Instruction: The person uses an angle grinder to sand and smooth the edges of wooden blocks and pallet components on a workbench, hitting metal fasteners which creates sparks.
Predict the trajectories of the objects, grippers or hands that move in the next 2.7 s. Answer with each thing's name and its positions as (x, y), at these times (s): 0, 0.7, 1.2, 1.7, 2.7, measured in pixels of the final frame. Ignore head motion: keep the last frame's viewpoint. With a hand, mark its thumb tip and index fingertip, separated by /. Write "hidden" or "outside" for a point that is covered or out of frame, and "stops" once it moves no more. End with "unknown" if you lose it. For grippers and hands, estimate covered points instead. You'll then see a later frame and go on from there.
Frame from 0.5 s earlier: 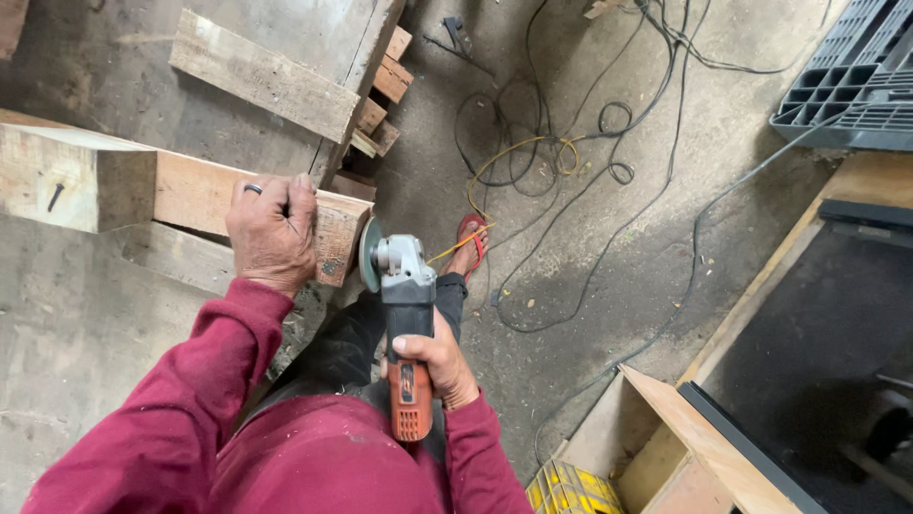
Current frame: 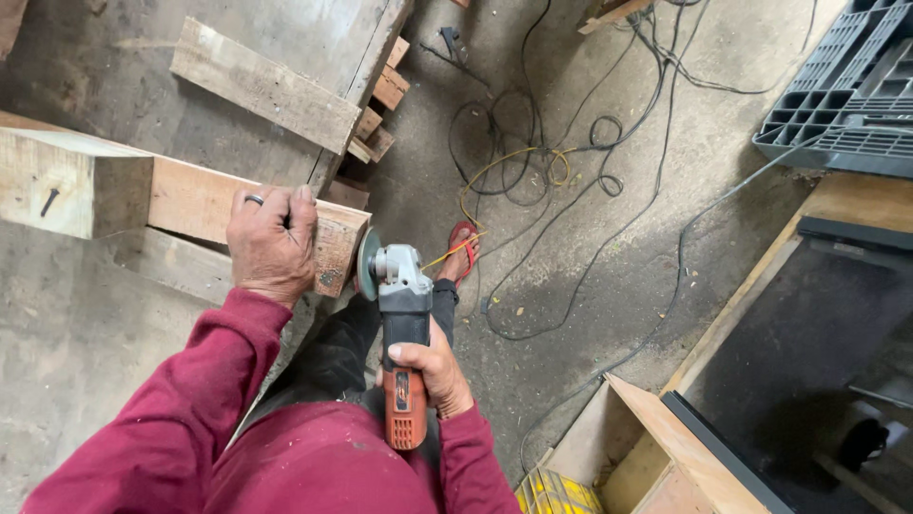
orange and black angle grinder: (404, 336) (399, 350) (381, 374) (396, 362) (398, 347)
right hand: (398, 346)/(390, 316) (387, 368)/(385, 332) (369, 402)/(369, 359) (381, 375)/(386, 334) (383, 361)/(393, 317)

